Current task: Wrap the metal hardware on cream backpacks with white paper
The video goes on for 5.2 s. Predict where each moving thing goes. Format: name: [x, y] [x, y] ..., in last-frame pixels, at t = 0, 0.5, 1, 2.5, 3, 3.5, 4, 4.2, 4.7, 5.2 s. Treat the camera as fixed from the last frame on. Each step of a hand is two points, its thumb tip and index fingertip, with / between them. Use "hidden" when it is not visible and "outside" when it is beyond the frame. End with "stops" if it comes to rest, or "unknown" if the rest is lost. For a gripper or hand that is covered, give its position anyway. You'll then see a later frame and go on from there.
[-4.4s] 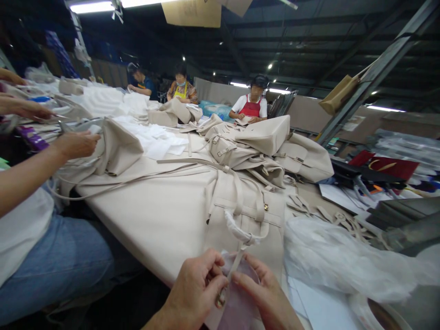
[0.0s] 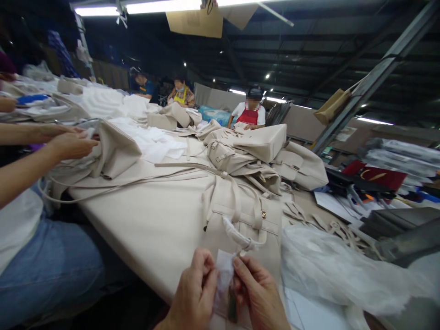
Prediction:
large white paper sheet: [224, 277] [225, 270] [227, 281] hidden hidden [233, 274] [229, 272] [229, 273] [227, 287] [223, 294]
piece of clear tape: hidden hidden hidden outside outside outside [233, 265] [234, 264] [235, 268] [235, 268]
left hand: [215, 268]/[216, 275] [226, 270]/[231, 270] [240, 270]/[234, 277] unknown
right hand: [233, 259]/[231, 270] [234, 260]/[233, 263] [234, 275]/[228, 275] outside outside unknown

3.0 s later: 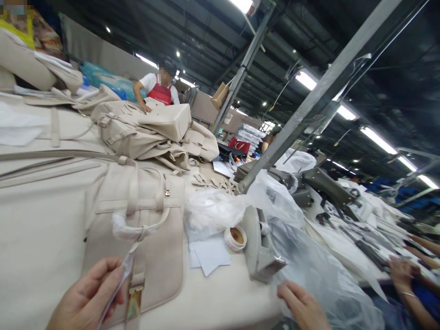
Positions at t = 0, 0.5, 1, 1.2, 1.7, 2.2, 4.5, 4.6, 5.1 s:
cream backpack: [136, 235] [136, 235] [136, 235] [136, 235] [136, 235] [136, 235] [115, 241] [94, 249] [75, 240]
large white paper sheet: hidden [123, 281] [114, 285] [115, 285] [112, 305] [105, 319] hidden hidden hidden
piece of clear tape: [280, 285] [215, 280] [122, 272] [123, 270] [125, 274] [125, 274] hidden hidden hidden

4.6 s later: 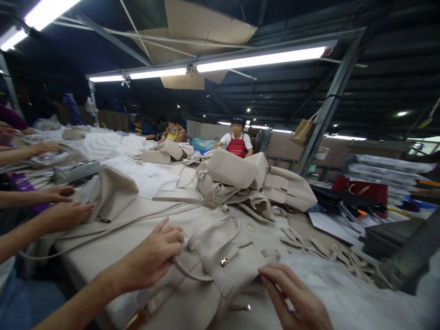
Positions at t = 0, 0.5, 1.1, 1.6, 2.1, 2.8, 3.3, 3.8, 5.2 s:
cream backpack: [210, 278] [195, 262] [200, 251] [195, 225] [206, 228] [202, 229] [206, 221] [206, 218] [201, 221]
left hand: [167, 257]/[177, 264] [169, 236]/[177, 222] [179, 214]/[192, 208] [206, 180]/[221, 178] [208, 186]/[219, 185] [195, 236]/[197, 231] [206, 214]/[204, 218] [197, 208]/[195, 217] [193, 213]/[192, 221]
right hand: [258, 274]/[249, 268] [217, 252]/[216, 254] [201, 244]/[198, 235] [200, 231]/[205, 229] [193, 222]/[196, 228] [200, 212]/[200, 219] [198, 221]/[200, 224] outside [328, 300]/[318, 290]

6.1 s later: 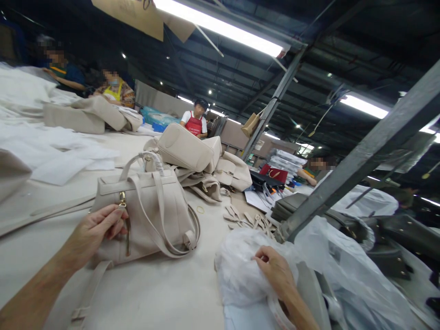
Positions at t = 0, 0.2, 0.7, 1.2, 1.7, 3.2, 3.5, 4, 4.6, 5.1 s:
small white paper piece: hidden hidden hidden [267, 251] [180, 253] [115, 214] [117, 214] [111, 218] [112, 214] [111, 213]
left hand: [126, 209]/[127, 217] [125, 210]/[127, 218] [125, 210]/[126, 219] [125, 210]/[127, 219] [121, 211]/[124, 220] [117, 210]/[112, 225] [118, 211]/[113, 225] [111, 207]/[116, 223] [119, 209]/[123, 221] [117, 208]/[118, 224]
right hand: [256, 258]/[256, 262] [259, 254]/[262, 262] [255, 255]/[255, 259] [265, 243]/[265, 243] [187, 237]/[190, 252] [118, 211]/[117, 217] [114, 211]/[115, 219] [112, 209]/[115, 220] [116, 210]/[118, 223] [112, 211]/[117, 224]

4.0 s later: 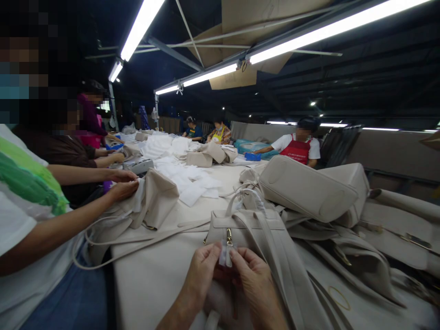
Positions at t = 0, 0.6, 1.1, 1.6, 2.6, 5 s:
cream backpack: [250, 266] [250, 266] [250, 266] [250, 266] [250, 266] [240, 255]
small white paper piece: [225, 256] [226, 251] [225, 249] [225, 248] [230, 247] [226, 243]
left hand: [226, 244]/[228, 262] [233, 249]/[234, 263] [230, 246]/[229, 263] [233, 248]/[230, 267] [226, 255]/[237, 258] [230, 247]/[227, 252]
right hand: [227, 248]/[227, 258] [229, 248]/[229, 262] [227, 249]/[229, 263] [226, 245]/[226, 262] [231, 245]/[237, 265] unknown

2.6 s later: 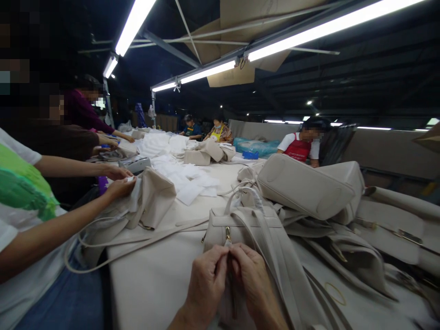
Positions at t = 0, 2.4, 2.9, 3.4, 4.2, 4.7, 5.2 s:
cream backpack: [249, 263] [238, 252] [247, 265] [246, 268] [250, 272] stops
small white paper piece: [228, 247] [225, 242] [227, 249] [225, 255] stops
left hand: [225, 255]/[236, 257] [229, 246]/[226, 251] [231, 254]/[229, 262] [229, 256]/[227, 268] [228, 263]/[231, 251] [228, 253]/[229, 255] [231, 256]/[232, 258]

